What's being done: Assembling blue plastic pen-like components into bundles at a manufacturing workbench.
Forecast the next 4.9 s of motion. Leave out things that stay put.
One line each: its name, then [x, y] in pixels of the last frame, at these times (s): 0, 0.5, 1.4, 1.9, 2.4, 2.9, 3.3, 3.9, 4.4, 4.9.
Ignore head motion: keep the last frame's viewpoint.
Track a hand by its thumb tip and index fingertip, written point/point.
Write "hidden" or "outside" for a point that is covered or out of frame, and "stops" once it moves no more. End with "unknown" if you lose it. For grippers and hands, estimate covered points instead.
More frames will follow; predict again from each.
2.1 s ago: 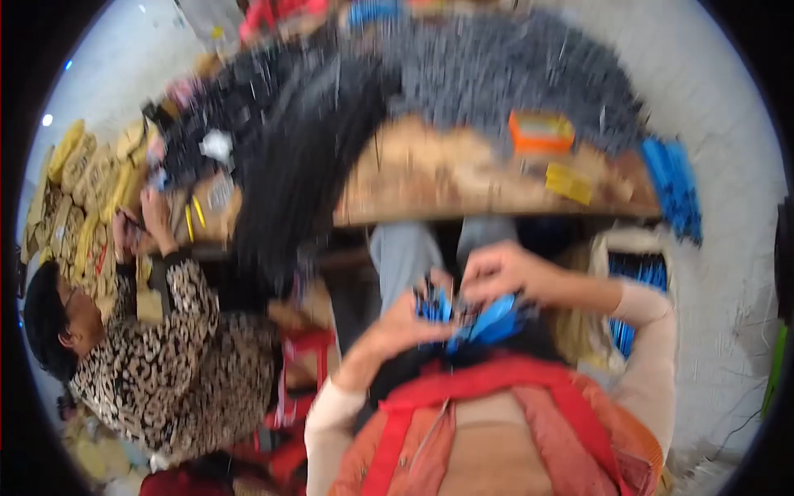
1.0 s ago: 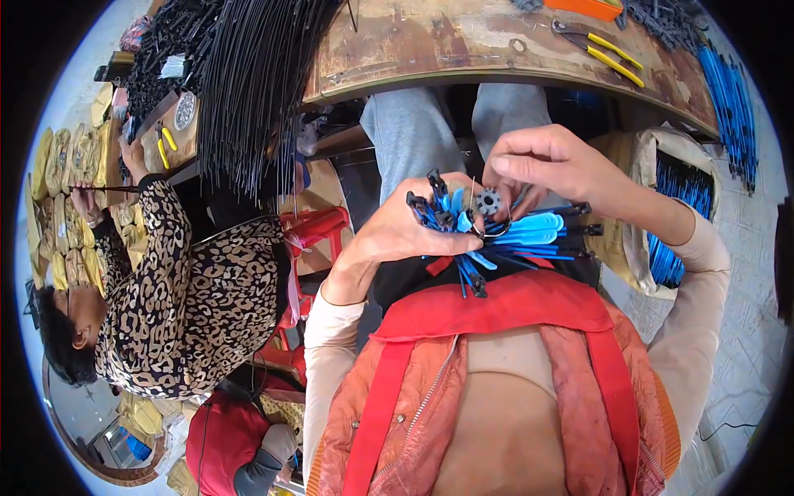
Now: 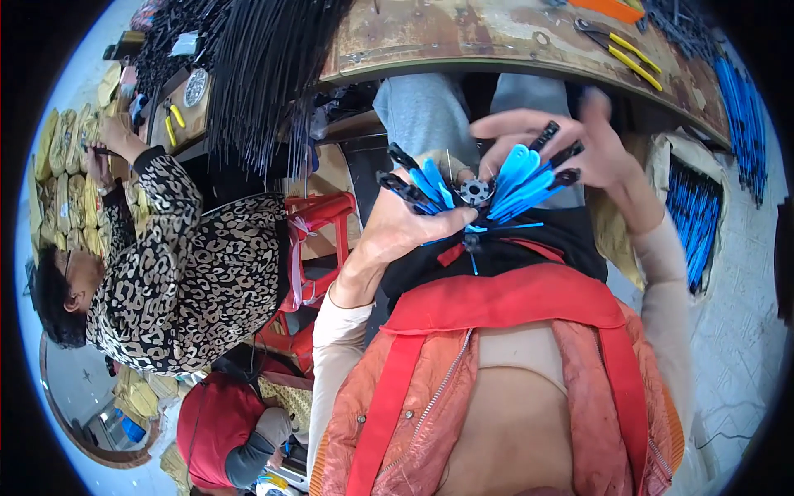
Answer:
blue umbrella rib assembly with gray hub: [475, 198] [471, 193] [474, 199] [469, 195] [485, 187] [478, 155] [482, 104] [484, 103] [481, 113] [489, 108]
left hand: [478, 223]/[473, 192] [369, 233]/[433, 170] [451, 205]/[444, 187] [446, 200]/[442, 180] [456, 184]/[456, 172] [455, 152]/[456, 123] [460, 130]/[446, 98] [479, 96]/[460, 75] [483, 106]/[463, 88] [491, 111]/[476, 91]
right hand: [594, 101]/[489, 148] [478, 212]/[477, 172] [490, 213]/[479, 175] [487, 214]/[484, 174] [498, 203]/[498, 166] [494, 156]/[482, 131] [494, 86]/[497, 72] [481, 88]/[491, 78] [492, 109]/[504, 74] [577, 95]/[533, 59]

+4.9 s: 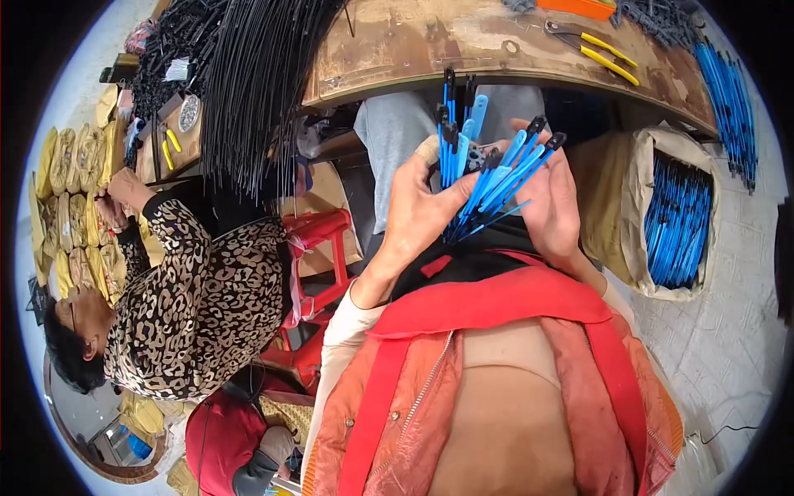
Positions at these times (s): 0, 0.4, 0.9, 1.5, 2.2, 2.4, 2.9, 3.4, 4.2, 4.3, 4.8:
blue umbrella rib assembly with gray hub: [481, 174] [474, 234] [473, 283] [472, 261] [458, 240] [455, 246] [460, 244] [423, 243] [455, 295] stops
yellow-handled cutting pliers: [594, 50] [594, 50] [594, 50] [594, 50] [625, 86] [636, 132] [634, 15] [538, 249] [512, 281] [508, 284] [500, 285]
left hand: [484, 176]/[471, 153] [480, 251]/[470, 224] [484, 299]/[479, 280] [483, 264]/[476, 257] [477, 239]/[474, 236] [471, 248]/[471, 241] [480, 250]/[468, 248] [454, 258]/[451, 232] [480, 309]/[484, 252] [479, 306]/[478, 252] [477, 317]/[482, 260]
right hand: [563, 160]/[524, 120] [488, 242]/[485, 227] [480, 283]/[479, 279] [577, 208]/[572, 208] [617, 98]/[625, 82] [622, 121]/[608, 117] [604, 24]/[590, 37] [543, 253]/[527, 225] [534, 263]/[510, 240] [529, 270]/[505, 249] [519, 266]/[498, 244]

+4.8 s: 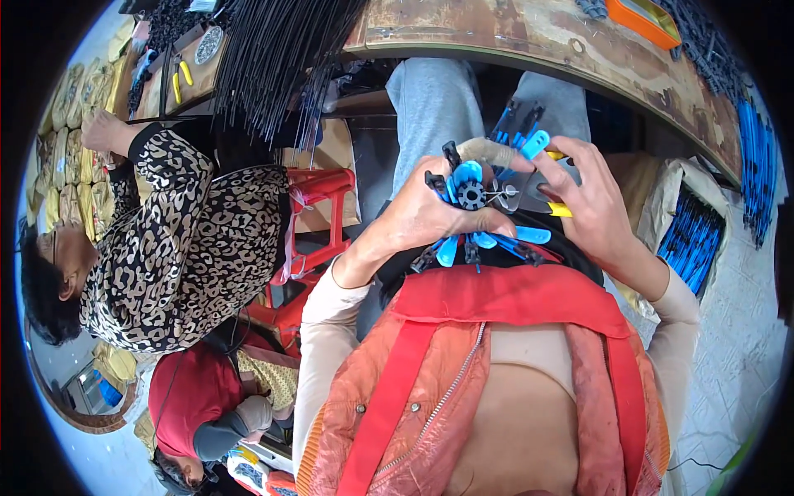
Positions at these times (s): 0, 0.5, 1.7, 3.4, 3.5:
blue umbrella rib assembly with gray hub: [478, 201] [483, 186] [477, 185] [490, 59] [502, 54]
yellow-handled cutting pliers: [541, 190] [557, 191] [547, 202] [636, 61] [636, 61]
left hand: [504, 235]/[516, 169] [508, 221]/[526, 169] [507, 214]/[522, 174] outside outside
right hand: [549, 190]/[535, 154] [584, 216]/[570, 168] [568, 239]/[567, 192] [606, 137]/[599, 59] [604, 150]/[600, 59]

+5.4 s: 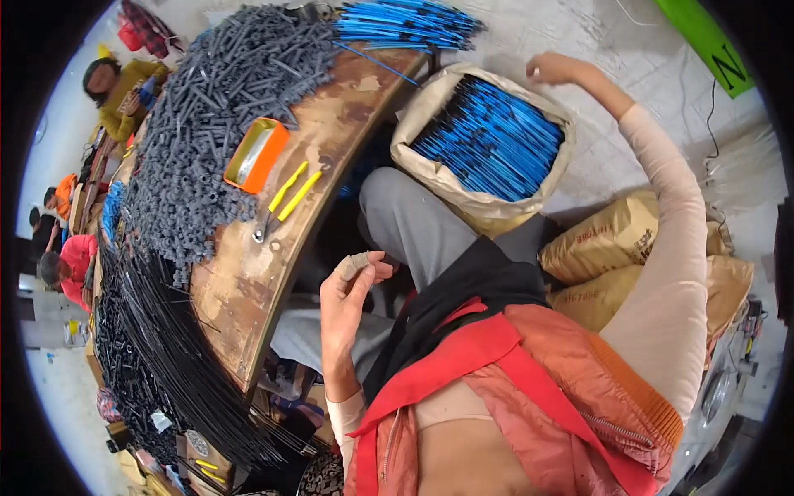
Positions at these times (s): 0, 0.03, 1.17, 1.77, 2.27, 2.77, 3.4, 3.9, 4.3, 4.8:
left hand: [374, 269]/[380, 255] [378, 267]/[384, 254] [433, 259]/[437, 249] [419, 267]/[422, 257] [385, 278]/[389, 268] [382, 274]/[387, 264] [397, 270]/[401, 259] [410, 249]/[415, 238] [419, 246]/[424, 236] [478, 187]/[477, 158]
right hand: [526, 82]/[522, 74] [529, 99]/[528, 94] [462, 168]/[464, 161] [482, 151]/[479, 139] unknown

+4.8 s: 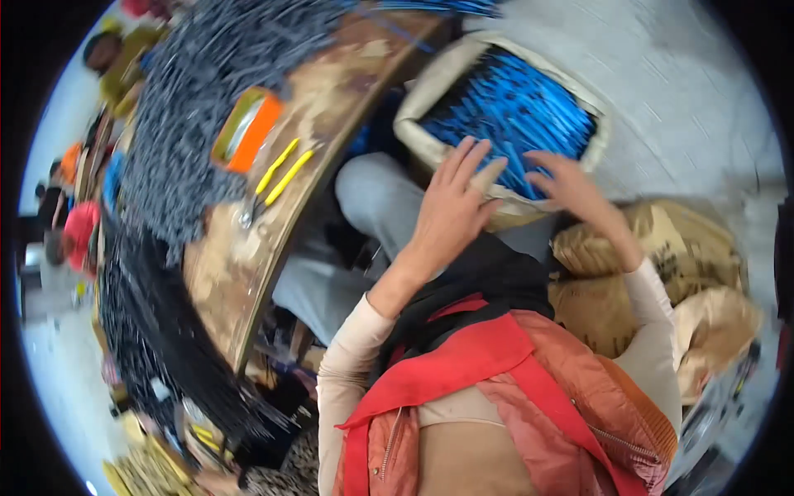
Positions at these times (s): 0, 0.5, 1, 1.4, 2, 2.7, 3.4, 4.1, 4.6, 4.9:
bunch of loose blue ribs with black tips: hidden hidden [558, 129] [485, 210] [463, 211] [428, 199] [454, 202] [411, 217] [423, 226] [413, 205]
left hand: [497, 199]/[502, 167] [476, 223]/[482, 210] [482, 220]/[497, 207] [453, 165]/[445, 143] [461, 197]/[460, 189] [407, 147]/[412, 134] [448, 163]/[438, 150] [387, 188]/[385, 183] [394, 209]/[402, 220] [388, 153]/[399, 143]
right hand: [532, 179]/[529, 158] [510, 148]/[519, 140] [555, 120]/[552, 127] [488, 197]/[491, 203] [515, 125]/[525, 116] [517, 107]/[496, 96] [464, 188]/[457, 142] [520, 132]/[517, 142] [520, 171]/[516, 154] [542, 105]/[529, 100]

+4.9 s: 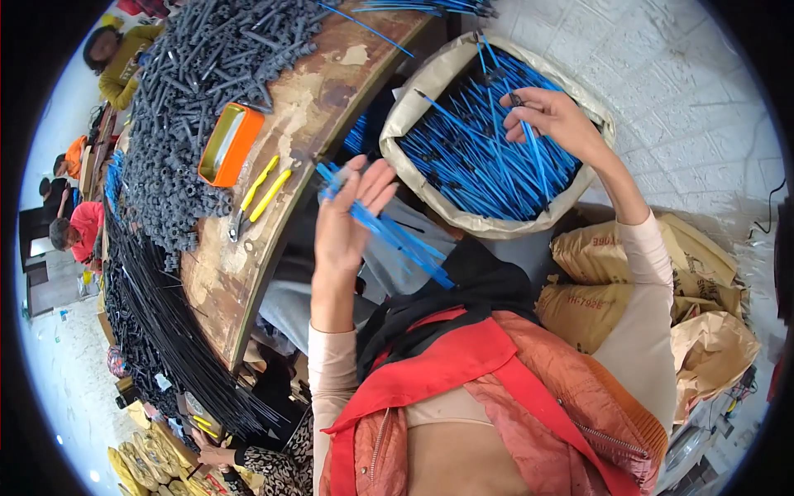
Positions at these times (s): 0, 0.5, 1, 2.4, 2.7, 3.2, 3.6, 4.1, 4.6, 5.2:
bunch of loose blue ribs with black tips: [378, 223] [381, 237] [353, 259] [378, 193] [378, 210] [331, 263] [360, 230] [426, 168] [324, 227] [351, 234]
left hand: [351, 173]/[365, 159] [358, 197]/[368, 184] [344, 262]/[358, 249] [352, 160]/[359, 158] [354, 194]/[354, 185] [285, 238]/[297, 203] [327, 185]/[339, 166] [431, 125]/[429, 109] [264, 202]/[267, 170] [334, 201]/[335, 175]
right hand: [517, 111]/[505, 105] [456, 193]/[454, 204] [487, 180]/[495, 171] [411, 179]/[408, 178] [441, 160]/[429, 158] [481, 172]/[490, 164] [535, 128]/[529, 128] [489, 149]/[474, 140] [502, 125]/[502, 127] [509, 153]/[511, 146]

